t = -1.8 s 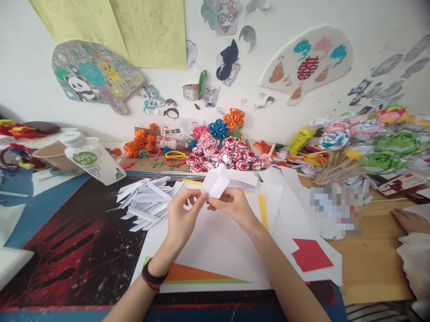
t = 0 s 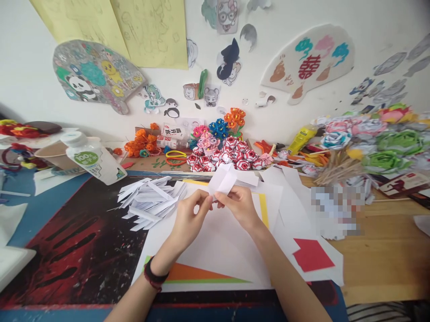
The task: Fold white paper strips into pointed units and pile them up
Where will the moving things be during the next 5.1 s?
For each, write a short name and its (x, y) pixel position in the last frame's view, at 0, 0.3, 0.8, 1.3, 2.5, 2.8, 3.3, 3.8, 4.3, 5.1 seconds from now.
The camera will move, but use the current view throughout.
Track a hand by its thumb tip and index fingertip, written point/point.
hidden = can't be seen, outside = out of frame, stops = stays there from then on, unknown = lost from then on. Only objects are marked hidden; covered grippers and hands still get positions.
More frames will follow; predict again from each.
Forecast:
folded white paper piece: (221, 182) (218, 186) (211, 203) (217, 205) (217, 207) (217, 207) (216, 208) stops
left hand: (211, 198)/(211, 208) (207, 195)/(207, 204) (200, 201)/(197, 213) (207, 206)/(206, 206) (207, 207)/(214, 203) (209, 210)/(213, 206) (210, 212)/(214, 207) (211, 212)/(215, 208) (206, 213)/(215, 207) (208, 206)/(211, 202)
right hand: (215, 193)/(216, 199) (212, 198)/(211, 198) (222, 195)/(220, 195) (224, 202)/(225, 201) (228, 205)/(219, 203) (226, 207)/(220, 206) (225, 207)/(219, 206) (225, 209)/(220, 208) (236, 210)/(221, 207) (229, 206)/(223, 199)

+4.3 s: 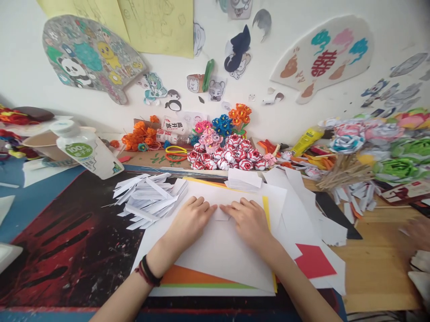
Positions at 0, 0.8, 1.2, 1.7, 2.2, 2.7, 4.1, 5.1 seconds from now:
folded white paper piece: (219, 213) (219, 212) (219, 214) (223, 221) (222, 223) (225, 205) (219, 215) (219, 213)
left hand: (207, 214)/(217, 208) (209, 207)/(212, 202) (213, 208)/(214, 205) (223, 214)/(221, 220) (217, 211)/(217, 216) (214, 201)/(215, 199) (209, 213)/(210, 210) (209, 212)/(212, 215)
right hand: (238, 212)/(222, 208) (231, 207)/(225, 200) (225, 211)/(224, 210) (224, 214)/(224, 217) (225, 217)/(227, 220) (234, 201)/(232, 202) (229, 214)/(228, 213) (229, 212)/(224, 214)

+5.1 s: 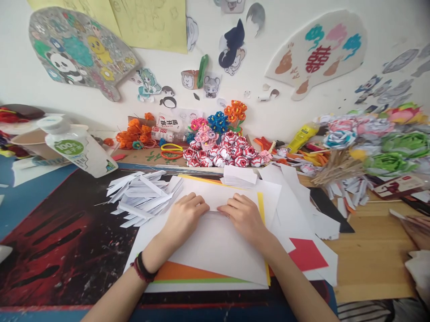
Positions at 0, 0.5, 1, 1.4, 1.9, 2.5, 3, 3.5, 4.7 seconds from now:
left hand: (203, 208)/(207, 212) (206, 213)/(206, 214) (206, 215)/(205, 215) (206, 215)/(206, 215) (208, 215)/(212, 211) (208, 217)/(209, 214) (205, 217)/(209, 213) (203, 206)/(201, 210) (204, 214)/(199, 221)
right hand: (223, 208)/(219, 210) (223, 209)/(222, 213) (225, 212)/(221, 213) (226, 211)/(221, 211) (222, 212)/(219, 210) (222, 211)/(220, 212) (224, 214)/(220, 212) (224, 213)/(219, 212) (230, 215)/(221, 214)

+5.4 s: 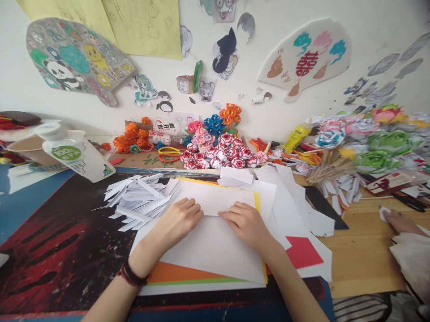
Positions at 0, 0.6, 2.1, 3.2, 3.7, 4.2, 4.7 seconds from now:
left hand: (199, 215)/(195, 222) (200, 208)/(198, 212) (210, 207)/(209, 212) (206, 206)/(205, 213) stops
right hand: (226, 216)/(219, 215) (224, 208)/(221, 211) (218, 211)/(217, 215) (222, 214)/(222, 217) stops

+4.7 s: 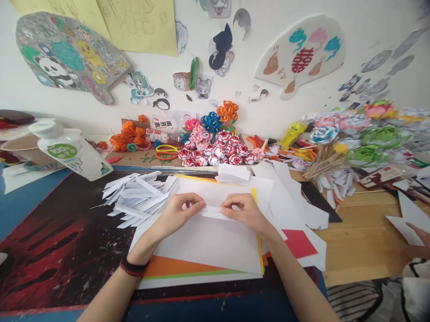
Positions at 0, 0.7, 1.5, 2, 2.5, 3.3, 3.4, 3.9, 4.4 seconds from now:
left hand: (204, 202)/(204, 210) (205, 206)/(206, 209) (204, 202)/(204, 208) (205, 202)/(204, 208) (204, 202)/(206, 201) (205, 207)/(203, 210) (205, 207)/(203, 211) (200, 205)/(199, 211) (209, 207)/(210, 212)

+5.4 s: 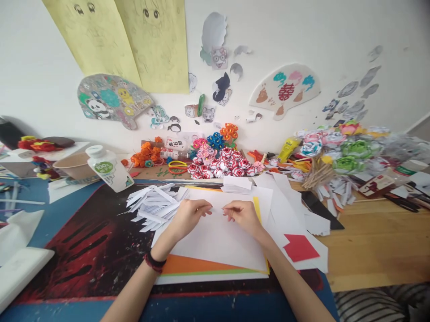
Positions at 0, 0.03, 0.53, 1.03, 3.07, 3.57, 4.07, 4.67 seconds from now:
folded white paper piece: (217, 210) (216, 210) (161, 199) (168, 195) hidden hidden hidden hidden
small white paper square: hidden hidden (232, 184) (235, 186) (222, 238) (222, 238) (222, 238) (212, 223)
left hand: (210, 207)/(213, 212) (209, 207)/(212, 212) (160, 199)/(161, 198) (169, 206)/(175, 201) unknown
right hand: (224, 210)/(223, 211) (223, 210)/(221, 211) (234, 185)/(230, 181) (244, 182)/(238, 181) unknown

